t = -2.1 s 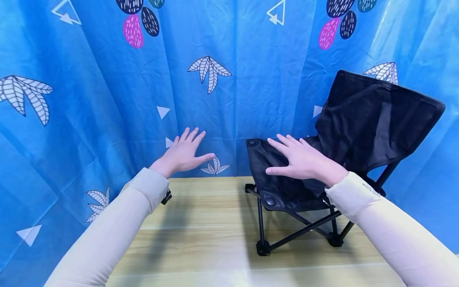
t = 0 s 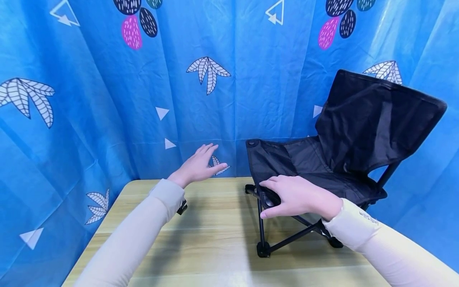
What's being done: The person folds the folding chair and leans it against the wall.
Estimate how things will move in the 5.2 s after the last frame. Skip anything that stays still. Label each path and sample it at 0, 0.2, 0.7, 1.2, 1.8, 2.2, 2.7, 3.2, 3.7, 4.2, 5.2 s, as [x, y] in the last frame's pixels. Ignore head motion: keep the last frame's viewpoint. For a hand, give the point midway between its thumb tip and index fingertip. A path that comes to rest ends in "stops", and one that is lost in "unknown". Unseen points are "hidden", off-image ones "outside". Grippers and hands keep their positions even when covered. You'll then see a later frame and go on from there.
black folding chair: [339, 159] [339, 159] [339, 159] [336, 158] [325, 158] [316, 158] [310, 158] [305, 158] [300, 158] [290, 158] [278, 159]
right hand: [258, 199] [258, 200] [259, 203] [259, 204] [255, 210] [252, 212] [251, 214] [250, 216] [250, 219] [250, 221] [251, 227]

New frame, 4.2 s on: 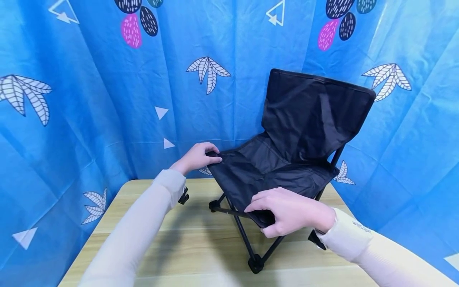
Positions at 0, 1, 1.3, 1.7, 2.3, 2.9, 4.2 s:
black folding chair: [291, 158] [279, 159] [275, 159] [268, 159] [260, 159] [251, 157] [236, 153]
left hand: [217, 156] [208, 165] [206, 167] [202, 172] [198, 178] [194, 187] [188, 194]
right hand: [251, 222] [253, 227] [254, 228] [257, 227] [262, 224] [270, 219] [277, 200]

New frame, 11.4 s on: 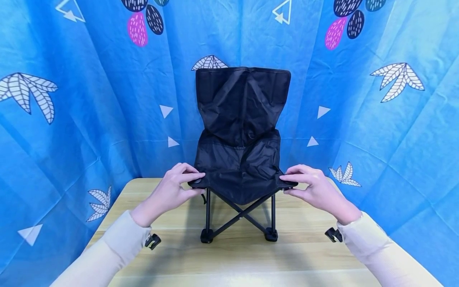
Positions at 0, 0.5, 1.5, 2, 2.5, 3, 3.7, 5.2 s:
left hand: [201, 184] [204, 182] [210, 178] [212, 176] [213, 175] [214, 174] [214, 176] [212, 178]
right hand: [281, 187] [280, 185] [276, 181] [275, 180] [272, 178] [271, 178] [273, 178] [275, 178]

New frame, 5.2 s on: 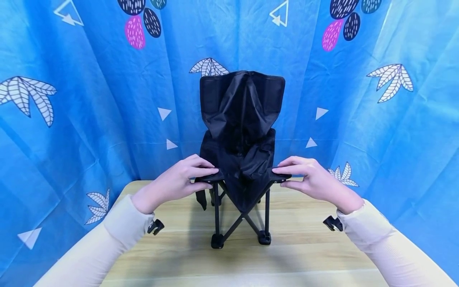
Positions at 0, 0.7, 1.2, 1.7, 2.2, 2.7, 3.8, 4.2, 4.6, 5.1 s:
left hand: [211, 180] [214, 176] [218, 174] [221, 171] [226, 171] [229, 170] [231, 170] [231, 170] stops
right hand: [275, 180] [271, 176] [268, 175] [263, 172] [258, 171] [255, 171] stops

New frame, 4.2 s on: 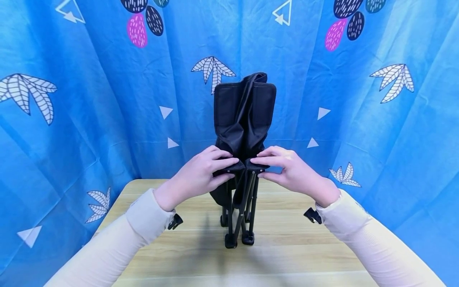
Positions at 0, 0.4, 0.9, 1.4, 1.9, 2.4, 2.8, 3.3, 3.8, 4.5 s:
left hand: [233, 169] [232, 168] [230, 168] [230, 167] [230, 167] [230, 167] [231, 168] [228, 168] [219, 170] [208, 172]
right hand: [253, 171] [255, 170] [255, 169] [252, 169] [252, 169] [252, 169] [251, 169] [252, 168] [256, 168] [263, 168]

